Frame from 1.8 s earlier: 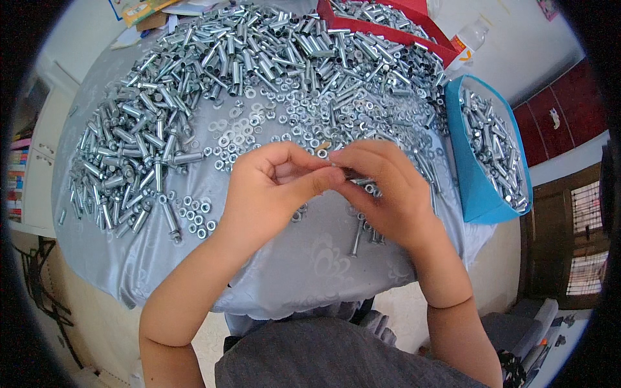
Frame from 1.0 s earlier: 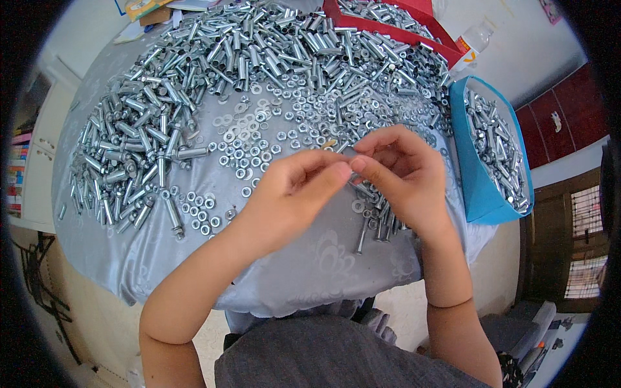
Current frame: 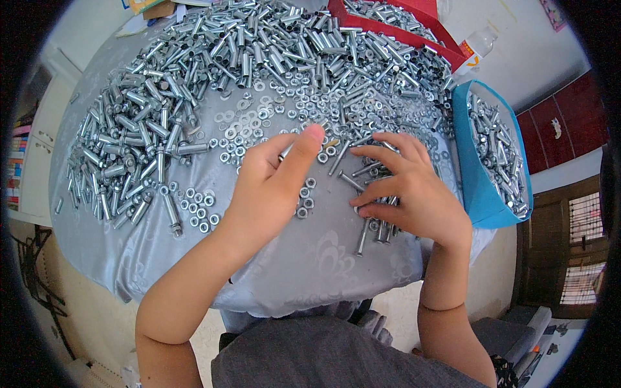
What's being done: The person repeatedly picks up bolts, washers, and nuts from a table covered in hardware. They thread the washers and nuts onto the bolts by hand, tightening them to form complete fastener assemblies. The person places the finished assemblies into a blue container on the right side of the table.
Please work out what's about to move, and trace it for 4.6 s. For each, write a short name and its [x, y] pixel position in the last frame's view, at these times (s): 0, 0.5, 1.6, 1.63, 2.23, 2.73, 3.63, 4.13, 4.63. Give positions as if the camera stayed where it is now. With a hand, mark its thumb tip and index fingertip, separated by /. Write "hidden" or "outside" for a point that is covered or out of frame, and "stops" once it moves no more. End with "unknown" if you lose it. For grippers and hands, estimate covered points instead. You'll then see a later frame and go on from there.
steel bolt with sleeve: [294, 148] [337, 177] [331, 169] [331, 168] [342, 181] [339, 175] [287, 123] [298, 131] [329, 159]
flat steel washer: [359, 209] [368, 174] [349, 166] [349, 165] [358, 180] [354, 174] [303, 116] [314, 126] [342, 155]
small steel lock washer: hidden hidden [365, 210] [365, 210] [376, 182] [366, 174] [306, 115] [317, 125] [344, 154]
steel hex nut: [305, 192] [305, 192] [305, 192] [305, 192] [305, 192] [305, 192] [305, 192] [311, 197] [355, 152]
left hand: [314, 129]/[307, 175] [334, 153]/[307, 206] [328, 141]/[294, 192] [329, 141]/[294, 192] [340, 153]/[313, 207] [337, 151]/[310, 204] [276, 103]/[263, 157] [287, 110]/[270, 164] [326, 139]/[299, 186]
right hand: [373, 211]/[368, 201] [372, 179]/[375, 165] [387, 230]/[380, 213] [387, 230]/[380, 215] [384, 186]/[383, 173] [374, 174]/[375, 158] [331, 212]/[318, 198] [326, 202]/[323, 189] [359, 164]/[369, 149]

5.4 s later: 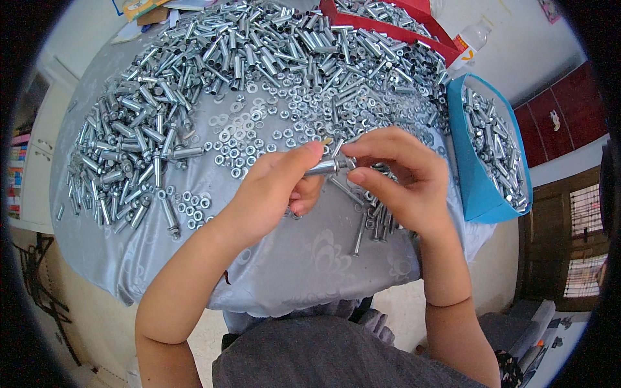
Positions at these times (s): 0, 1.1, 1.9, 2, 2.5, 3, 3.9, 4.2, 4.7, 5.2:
steel bolt with sleeve: [321, 168] [329, 172] [331, 177] [334, 177] [302, 139] [304, 143] [332, 170] [333, 172] [335, 176] [340, 182]
flat steel washer: [337, 166] [341, 170] [343, 176] [346, 176] [314, 137] [317, 139] [343, 169] [346, 171] [347, 176] [353, 181]
small steel lock washer: [339, 166] [344, 170] [346, 176] [348, 176] [316, 137] [319, 139] [346, 169] [349, 171] [350, 176] [356, 181]
steel hex nut: [350, 164] [352, 170] [356, 176] [358, 176] [319, 219] [328, 183] [354, 168] [356, 171] [355, 174] [360, 181]
left hand: [311, 138]/[290, 196] [319, 150]/[297, 203] [319, 152]/[300, 203] [322, 153]/[301, 203] [292, 122]/[280, 178] [291, 123]/[278, 181] [322, 147]/[302, 200] [321, 147]/[302, 202] [327, 153]/[301, 204] [330, 159]/[305, 208]
right hand: [353, 175]/[350, 149] [354, 181]/[353, 157] [345, 199]/[348, 162] [351, 209]/[351, 175] [351, 189]/[357, 169] [341, 191]/[340, 172] [349, 179]/[350, 159] [349, 186]/[350, 159] [351, 191]/[352, 153] [355, 197]/[359, 168]

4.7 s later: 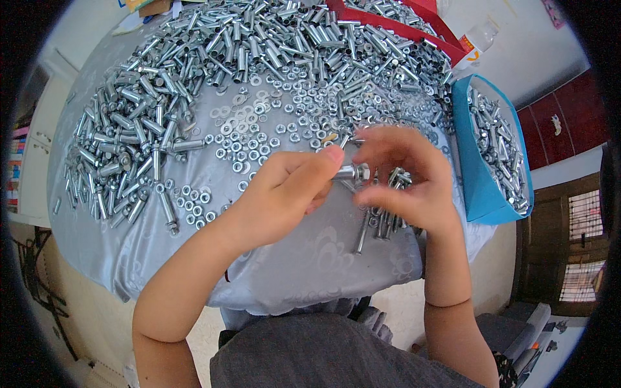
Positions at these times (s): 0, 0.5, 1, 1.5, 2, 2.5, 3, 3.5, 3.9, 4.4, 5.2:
steel bolt with sleeve: [343, 173] [347, 179] [347, 178] [348, 177] [349, 174] [354, 176] [345, 189] [344, 185] [338, 178] [324, 141] hidden
flat steel washer: [355, 173] [361, 179] [359, 178] [359, 178] [360, 175] [366, 175] [367, 178] [368, 180] hidden hidden hidden
small steel lock washer: [358, 173] [364, 179] [361, 178] [361, 178] [362, 175] [365, 177] [368, 178] [371, 180] hidden hidden hidden
steel hex nut: [365, 172] [369, 179] [366, 178] [365, 178] [366, 175] [371, 175] [372, 186] [375, 178] [361, 170] hidden hidden
left hand: [335, 149]/[306, 201] [338, 155]/[310, 205] [337, 155]/[310, 204] [340, 158]/[313, 206] [339, 160]/[323, 203] [343, 169]/[336, 200] [355, 185]/[330, 199] [354, 189]/[328, 195] [352, 181]/[326, 186] [324, 147]/[313, 181] [342, 181]/[349, 159]
right hand: [359, 189]/[361, 150] [362, 195]/[367, 165] [355, 198]/[360, 177] [361, 192]/[368, 181] [355, 186]/[363, 176] [359, 192]/[371, 191] [366, 194]/[378, 199] [380, 154]/[372, 192] [369, 159]/[373, 195] [376, 136]/[359, 155] [436, 110]/[421, 117]

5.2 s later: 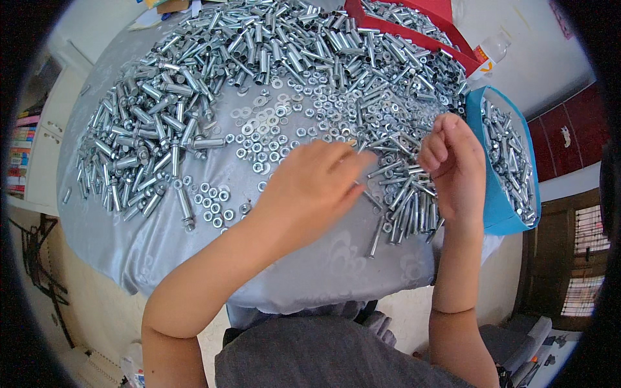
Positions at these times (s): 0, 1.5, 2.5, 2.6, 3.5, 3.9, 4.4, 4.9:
long steel bolt: [370, 198] [322, 152] [325, 153] [326, 154] [327, 157] [365, 162] [365, 161] [357, 153]
steel sleeve tube: hidden hidden hidden hidden [420, 133] [391, 143] [395, 146] [374, 152]
left hand: [359, 187]/[366, 166] [341, 150]/[341, 146] [342, 149]/[343, 144] [343, 153]/[344, 147] [344, 157]/[347, 154] [348, 164]/[350, 155] [347, 165]/[351, 158] [343, 145]/[337, 118]
right hand: [451, 122]/[436, 127] [443, 152]/[439, 142] [431, 129]/[460, 120] [428, 127]/[456, 120] [420, 140]/[419, 126] [392, 166]/[391, 132] [406, 144]/[400, 122] [385, 163]/[385, 143]

